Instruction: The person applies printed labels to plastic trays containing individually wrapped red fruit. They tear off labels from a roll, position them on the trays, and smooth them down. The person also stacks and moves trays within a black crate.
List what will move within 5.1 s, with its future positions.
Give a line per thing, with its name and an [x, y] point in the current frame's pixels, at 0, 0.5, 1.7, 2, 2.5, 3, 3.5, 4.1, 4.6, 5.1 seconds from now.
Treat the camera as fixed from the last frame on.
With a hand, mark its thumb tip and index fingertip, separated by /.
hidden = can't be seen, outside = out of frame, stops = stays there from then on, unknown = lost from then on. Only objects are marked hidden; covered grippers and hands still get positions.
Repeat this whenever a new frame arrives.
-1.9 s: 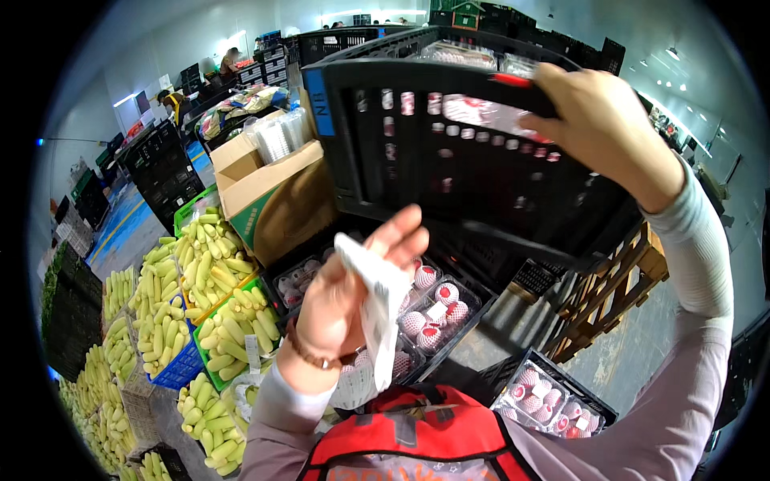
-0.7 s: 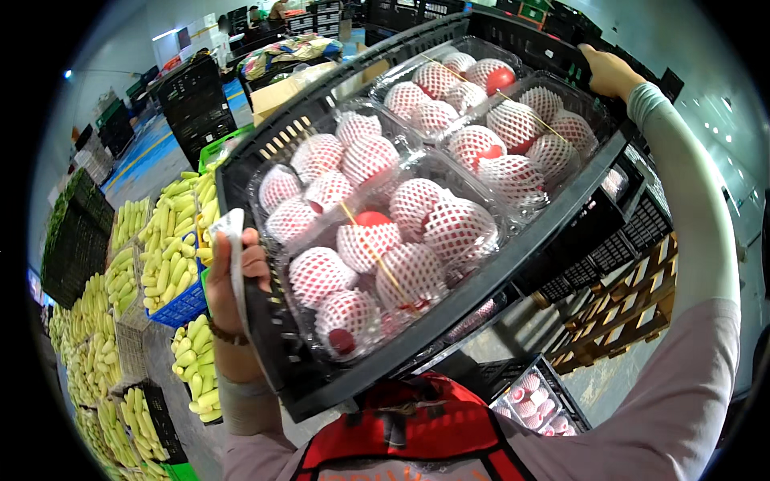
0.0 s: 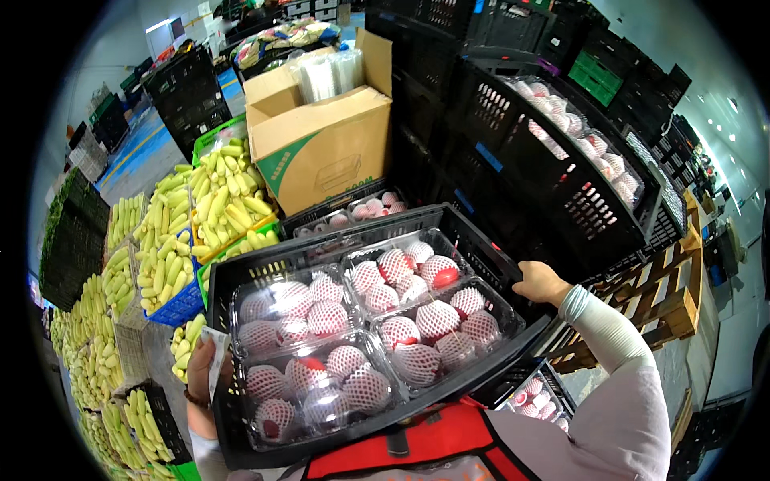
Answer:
black plastic crate: [367, 331] [401, 301] [420, 317] [413, 308] [406, 302] [408, 294] [405, 313] [393, 314] [407, 305] [411, 304]
long white strip of labels: [217, 358] [306, 366] [306, 367] [318, 372] [322, 381] [312, 369] [275, 390] [256, 433] [290, 438] [351, 392]
clear tray of net-wrapped red fruit: [291, 313] [345, 283] [360, 295] [362, 294] [352, 292] [350, 283] [348, 291] [341, 295] [353, 286] [353, 284]
clear tray of net-wrapped red fruit: [403, 273] [445, 238] [445, 237] [449, 235] [444, 238] [445, 231] [445, 236] [436, 245] [444, 238] [448, 234]
clear tray of net-wrapped red fruit: [316, 391] [379, 359] [399, 361] [403, 365] [395, 364] [393, 356] [392, 360] [383, 366] [394, 360] [386, 349]
clear tray of net-wrapped red fruit: [442, 335] [478, 301] [487, 291] [488, 289] [482, 295] [485, 289] [482, 295] [478, 301] [489, 292] [487, 288]
left hand: [208, 334]/[218, 341] [286, 341]/[291, 339] [299, 344]/[308, 346] [308, 347]/[314, 348] [310, 360]/[314, 355] [301, 349]/[305, 341] [233, 365]/[238, 357] [216, 433]/[219, 427] [326, 428]/[328, 423] [350, 385]/[349, 383]
right hand: [521, 284]/[527, 277] [551, 240]/[549, 232] [503, 323]/[521, 306] [534, 263]/[544, 245] [503, 215]/[498, 200] [505, 206]/[499, 194] [403, 433]/[402, 410] [411, 431]/[417, 409] [420, 410]/[435, 395] [443, 386]/[454, 377]

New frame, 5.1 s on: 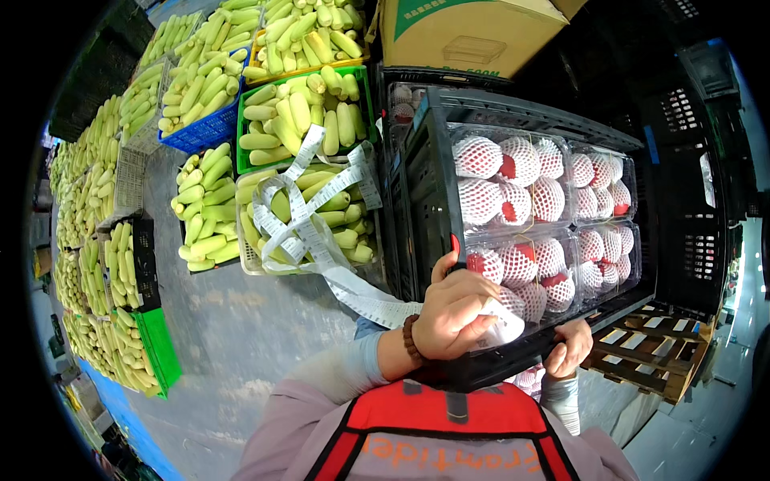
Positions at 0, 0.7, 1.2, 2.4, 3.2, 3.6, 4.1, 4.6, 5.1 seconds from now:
long white strip of labels: [491, 325] [445, 336] [482, 343] [505, 259] [548, 299] [551, 304] [586, 286] [586, 224] [565, 249]
small white printed label: hidden hidden hidden [538, 175] [530, 190] stops
small white printed label: hidden hidden hidden hidden hidden hidden hidden [619, 191] [586, 181]
left hand: [496, 316]/[489, 311] [443, 325]/[438, 315] [485, 314]/[472, 308] [539, 213]/[537, 215] [557, 252]/[583, 253] [542, 257]/[562, 254] [587, 262]/[584, 257] [609, 194]/[612, 205] [590, 211]/[593, 206]
right hand: [559, 343]/[560, 334] [474, 345]/[465, 315] [524, 324]/[523, 315] [551, 174]/[548, 172] [580, 242]/[557, 213] [564, 308]/[580, 261] [608, 276]/[614, 266] [628, 193]/[624, 193] [597, 184]/[602, 175]

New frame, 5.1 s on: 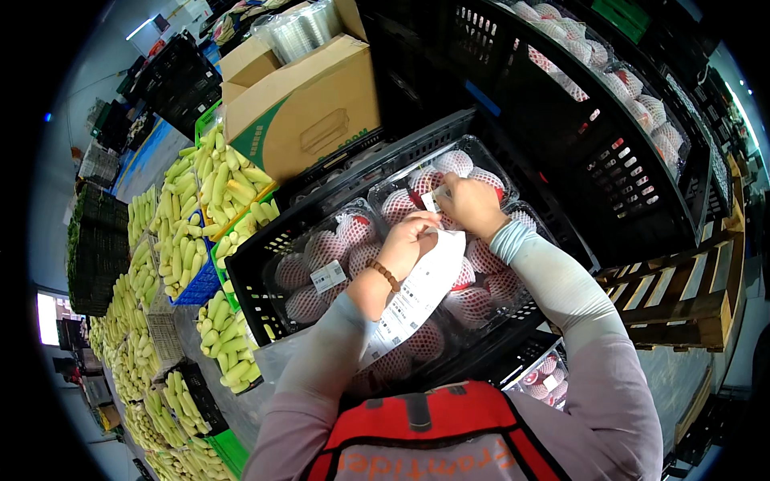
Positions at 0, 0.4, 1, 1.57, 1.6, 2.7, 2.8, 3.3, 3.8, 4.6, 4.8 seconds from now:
long white strip of labels: [421, 292] [356, 305] [251, 384] [274, 437] [279, 440] [399, 401] [399, 405] [396, 404] [398, 402] [511, 313] [501, 331]
small white printed label: hidden hidden hidden hidden hidden [388, 340] [381, 346] [368, 353] hidden hidden hidden
small white printed label: hidden hidden hidden hidden hidden hidden hidden hidden hidden [547, 247] [501, 261]
left hand: [435, 237]/[439, 228] [330, 273]/[340, 266] [157, 366]/[148, 358] [277, 429]/[268, 424] [281, 432]/[272, 426] [387, 393]/[390, 390] [389, 402]/[390, 400] [382, 393]/[382, 387] [413, 380]/[413, 362] [511, 287]/[519, 276] [503, 319]/[504, 315]
right hand: [442, 198]/[449, 181] [378, 334]/[364, 322] [300, 391]/[282, 371] [281, 438]/[271, 426] [286, 439]/[277, 430] [397, 330]/[401, 326] [389, 335]/[393, 331] [392, 334]/[389, 311] [418, 389]/[416, 350] [557, 242]/[553, 237] [507, 257]/[506, 254]

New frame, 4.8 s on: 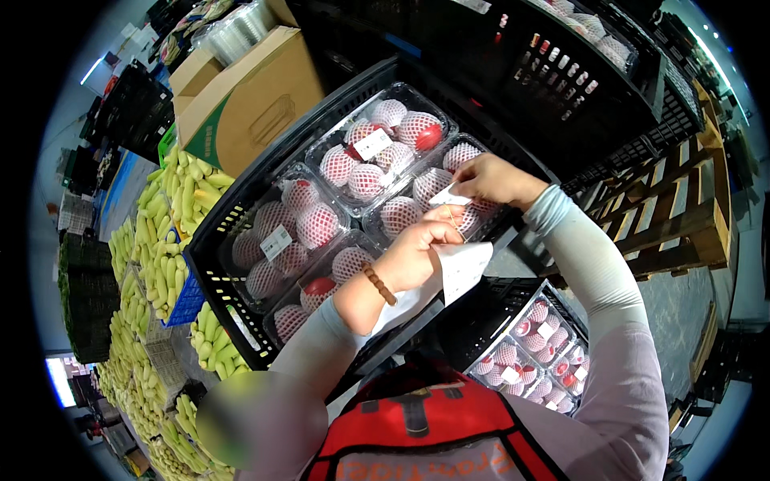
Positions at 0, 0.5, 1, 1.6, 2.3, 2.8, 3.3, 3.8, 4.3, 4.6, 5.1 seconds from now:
long white strip of labels: [461, 268] [437, 282] [417, 260] [294, 318] [293, 319] [294, 330] [289, 327] [328, 303] [301, 335] [355, 313] [366, 306]
clear tray of net-wrapped red fruit: [283, 238] [283, 238] [283, 238] [283, 233] [281, 235] [269, 240] [279, 199] [382, 141] stops
small white printed label: [276, 242] [276, 242] [276, 242] [276, 242] [284, 235] [272, 240] [282, 202] [393, 131] stops
small white printed label: hidden hidden hidden hidden hidden hidden hidden hidden hidden [279, 204] [307, 230]
left hand: [461, 254]/[461, 249] [408, 261]/[411, 255] [391, 209]/[392, 205] [245, 262]/[243, 256] [239, 258]/[248, 255] [249, 280]/[247, 272] [255, 271]/[255, 263] [294, 250]/[293, 239] [273, 292]/[268, 285] [293, 265]/[290, 261] [318, 267]/[317, 263]
right hand: [456, 191]/[456, 190] [479, 175]/[495, 151] [481, 172]/[508, 173] [337, 214]/[351, 207] [342, 215]/[363, 202] [314, 223]/[340, 202] [353, 164]/[364, 139] [322, 249]/[313, 206] [277, 287]/[271, 284] [286, 202]/[287, 199] [310, 224]/[313, 218]

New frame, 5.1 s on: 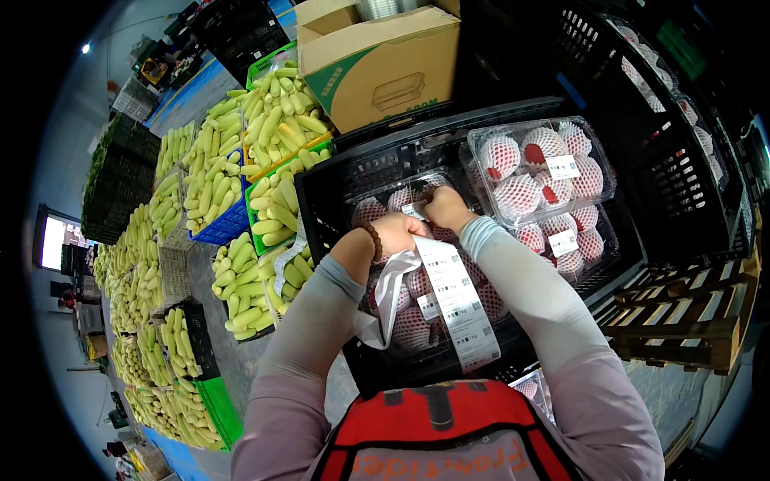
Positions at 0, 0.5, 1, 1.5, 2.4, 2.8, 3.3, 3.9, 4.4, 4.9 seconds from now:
long white strip of labels: [457, 303] [427, 311] [323, 362] [353, 351] [461, 344] [455, 350] [447, 353] [454, 346] [458, 344] [462, 347]
clear tray of net-wrapped red fruit: [433, 297] [433, 297] [411, 236] [406, 209] stops
small white printed label: [428, 305] [415, 268] [404, 235] [401, 205] stops
small white printed label: hidden hidden hidden hidden [478, 241] [462, 274] [441, 289] [463, 271] [463, 273] [464, 266]
left hand: [426, 250]/[425, 246] [393, 260]/[396, 251] [320, 351]/[315, 340] [335, 312]/[343, 303] [433, 316]/[430, 306] [428, 315]/[429, 309] [422, 313]/[424, 297] [425, 311]/[442, 290] [433, 307]/[440, 302] [435, 312]/[437, 306]
right hand: [423, 206]/[425, 201] [426, 228]/[419, 200] [430, 273]/[404, 245] [381, 319]/[369, 299] [489, 243]/[485, 241] [465, 269]/[471, 271] [449, 287]/[454, 281] [470, 266]/[475, 260] [465, 269]/[466, 270] [468, 258]/[473, 258]

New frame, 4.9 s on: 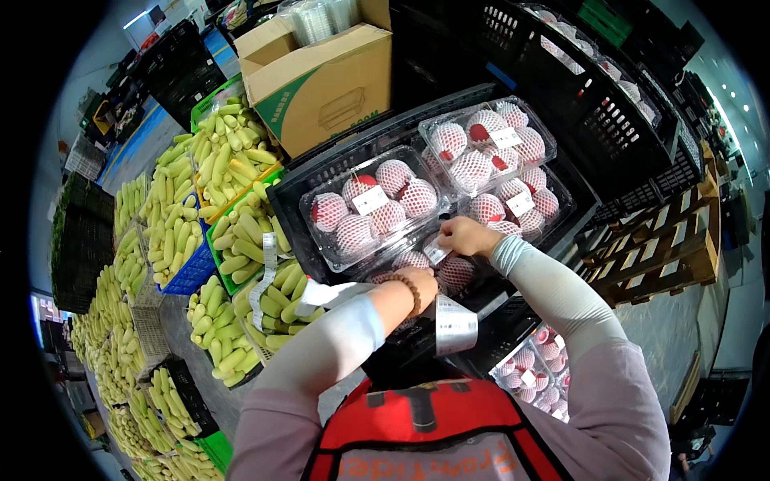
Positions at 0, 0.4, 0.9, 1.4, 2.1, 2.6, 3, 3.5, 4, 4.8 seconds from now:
long white strip of labels: [455, 325] [444, 333] [445, 329] [480, 297] [422, 308] [483, 252] [516, 245] [520, 272] [526, 272] [522, 282]
clear tray of net-wrapped red fruit: [487, 144] [487, 144] [487, 144] [487, 144] [490, 146] [467, 131] stops
clear tray of net-wrapped red fruit: hidden hidden hidden hidden [496, 185] [483, 171] stops
clear tray of net-wrapped red fruit: [514, 207] [514, 207] [514, 207] [507, 212] [418, 291] stops
small white printed label: [505, 138] [505, 138] [505, 138] [505, 138] [508, 138] [486, 122] stops
small white printed label: [520, 204] [520, 204] [520, 204] [521, 206] [419, 274] stops
small white printed label: [437, 250] [426, 276] [427, 271] hidden hidden hidden hidden hidden hidden hidden
small white printed label: hidden hidden hidden hidden hidden hidden hidden [550, 183] [499, 215] [495, 222]
left hand: [421, 298]/[421, 293] [415, 299]/[416, 290] [406, 312]/[406, 308] [461, 260]/[451, 264] [377, 293]/[396, 284] [457, 207]/[456, 199] [508, 218]/[506, 213] [493, 249]/[492, 247] [501, 248]/[501, 247] [498, 262]/[506, 260]
right hand: [438, 241]/[443, 241] [428, 269]/[432, 262] [434, 267]/[438, 258] [539, 186]/[552, 188] [520, 180]/[523, 181] [507, 190]/[491, 191] [524, 221]/[522, 213] [549, 182]/[545, 182] [496, 222]/[491, 218] [494, 223]/[495, 214]

